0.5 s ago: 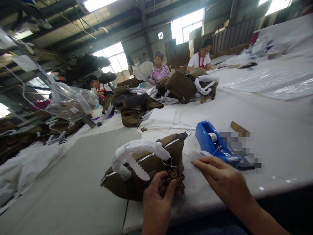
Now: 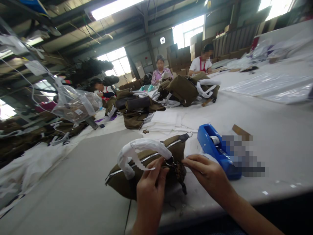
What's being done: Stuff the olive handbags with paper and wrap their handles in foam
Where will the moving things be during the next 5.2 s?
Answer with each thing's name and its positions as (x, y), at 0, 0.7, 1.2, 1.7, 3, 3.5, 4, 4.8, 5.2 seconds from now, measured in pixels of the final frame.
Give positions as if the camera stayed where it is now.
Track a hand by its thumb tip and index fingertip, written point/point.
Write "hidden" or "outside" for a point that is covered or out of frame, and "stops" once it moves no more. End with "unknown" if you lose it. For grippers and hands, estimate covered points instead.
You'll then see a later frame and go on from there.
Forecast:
leopard-print tassel charm: (179, 172) (178, 175) (178, 179) (178, 181) (173, 178) (176, 176) (179, 175) stops
left hand: (162, 169)/(162, 158) (164, 174)/(166, 167) (174, 174)/(174, 168) (173, 177)/(171, 172) (167, 171)/(165, 163) (170, 172)/(173, 166) (169, 171)/(173, 166) (183, 171)/(183, 162) (180, 172)/(182, 161)
right hand: (189, 164)/(181, 162) (179, 167)/(179, 171) (181, 171)/(182, 177) (181, 173)/(182, 177) (175, 170)/(173, 169) (182, 168)/(176, 166) (201, 170)/(199, 170) (188, 169)/(187, 166) (187, 169)/(185, 169)

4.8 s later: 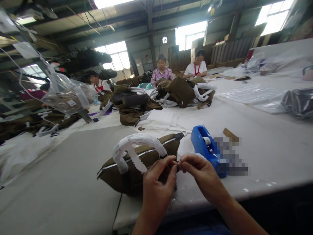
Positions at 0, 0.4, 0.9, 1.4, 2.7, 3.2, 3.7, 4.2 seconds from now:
leopard-print tassel charm: (175, 170) (174, 170) (174, 169) (174, 170) hidden hidden hidden (161, 166)
white wrapping paper sheet: hidden hidden hidden hidden hidden (187, 120) (196, 126) (184, 173)
left hand: (175, 167)/(177, 158) (173, 168)/(176, 158) (172, 169)/(176, 162) (169, 169)/(171, 164) unknown
right hand: (181, 165)/(180, 162) (180, 165)/(178, 165) (181, 165)/(177, 168) (179, 166)/(175, 166) (195, 119)/(192, 119) (190, 115)/(193, 115) (204, 132)/(203, 129) (199, 161)/(193, 158)

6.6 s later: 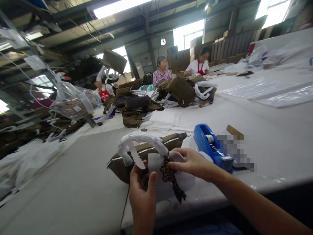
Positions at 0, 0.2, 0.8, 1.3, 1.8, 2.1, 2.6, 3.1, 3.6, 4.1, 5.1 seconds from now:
leopard-print tassel charm: (168, 172) (170, 174) (169, 168) (171, 168) (171, 169) (169, 170) (169, 170) (166, 179) (163, 190) hidden hidden
white wrapping paper sheet: (169, 180) (170, 190) (176, 183) (177, 179) (178, 178) (178, 186) (174, 187) (167, 188) (166, 189) (167, 187) (162, 174)
left hand: (154, 169)/(143, 162) (161, 170)/(164, 164) (168, 169)/(169, 165) (170, 168)/(167, 163) (173, 172)/(170, 165) (171, 173)/(166, 163) (172, 174)/(168, 164) (166, 174)/(169, 172) (159, 173)/(164, 172) (163, 175)/(162, 166) (156, 176)/(159, 166)
right hand: (167, 165)/(166, 161) (168, 166)/(167, 163) (199, 183)/(185, 179) (190, 169)/(182, 166) (188, 184)/(183, 170) (191, 199)/(183, 180) (187, 197)/(179, 170) (180, 182)/(175, 172) (167, 168)/(166, 168) (164, 167)/(166, 168) (163, 166)/(166, 180)

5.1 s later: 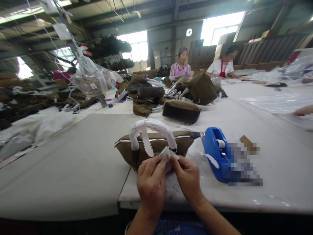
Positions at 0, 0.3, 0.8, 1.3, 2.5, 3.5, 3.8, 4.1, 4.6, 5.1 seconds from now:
white wrapping paper sheet: (168, 163) (169, 163) (166, 177) (169, 173) (168, 171) (168, 174) (168, 176) (168, 176) (171, 177) (173, 173)
left hand: (162, 163)/(167, 156) (165, 168)/(171, 161) (169, 166)/(171, 161) (175, 166)/(168, 164) (172, 164)/(166, 162) (172, 166)/(171, 162) (171, 167)/(170, 163) (172, 165)/(170, 164) (174, 164)/(171, 161) (175, 163)/(171, 159)
right hand: (170, 157)/(170, 170) (170, 157)/(171, 169) (172, 156)/(174, 170) (217, 155)/(213, 150) (238, 175)/(235, 179) (172, 156)/(175, 163) (173, 156)/(181, 166) (186, 159)/(185, 166) (179, 171)/(171, 164) (177, 189)/(175, 176)

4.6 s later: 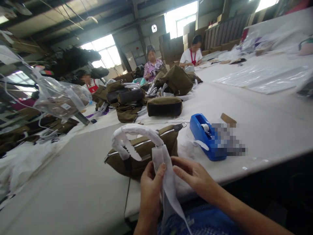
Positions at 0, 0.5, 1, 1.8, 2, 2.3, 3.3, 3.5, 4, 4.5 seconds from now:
olive handbag with wrapped handles: (141, 154) (141, 154) (141, 154) (144, 156) (144, 158) (143, 163) (144, 156) (138, 155) stops
white wrapping paper sheet: (165, 178) (167, 171) (168, 164) (169, 179) (170, 180) (171, 182) (167, 178) (165, 179) (164, 178) (164, 177)
left hand: (165, 163)/(163, 161) (166, 162)/(163, 159) (170, 159)/(165, 159) (158, 201)/(155, 192) (160, 208)/(160, 196) (163, 218)/(165, 198) (168, 190)/(166, 185) (170, 188)/(165, 184) (168, 185)/(164, 183) (167, 185)/(163, 182)
right hand: (170, 169)/(163, 164) (176, 185)/(171, 173) (171, 182)/(175, 181) (162, 193)/(162, 192) (161, 190)/(167, 199) (164, 193)/(168, 207) (202, 155)/(198, 150) (221, 136)/(220, 134) (225, 135)/(224, 135) (224, 152)/(224, 153)

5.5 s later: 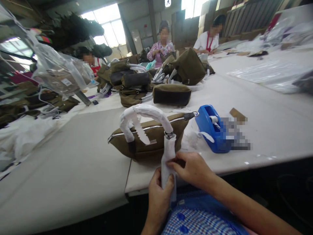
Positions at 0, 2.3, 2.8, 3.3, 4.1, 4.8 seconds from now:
olive handbag with wrapped handles: (148, 138) hidden hidden (160, 129) (162, 132) (165, 134)
white wrapping paper sheet: (169, 164) (180, 155) (180, 155) (180, 158) (177, 153) (183, 162)
brown cardboard piece: (238, 116) (240, 114) (259, 93) (275, 84) hidden hidden
right hand: (170, 163)/(172, 165) (244, 119)/(236, 117) (260, 102)/(252, 106) (278, 107)/(256, 111) (232, 177)/(221, 173) (175, 143)/(174, 149)

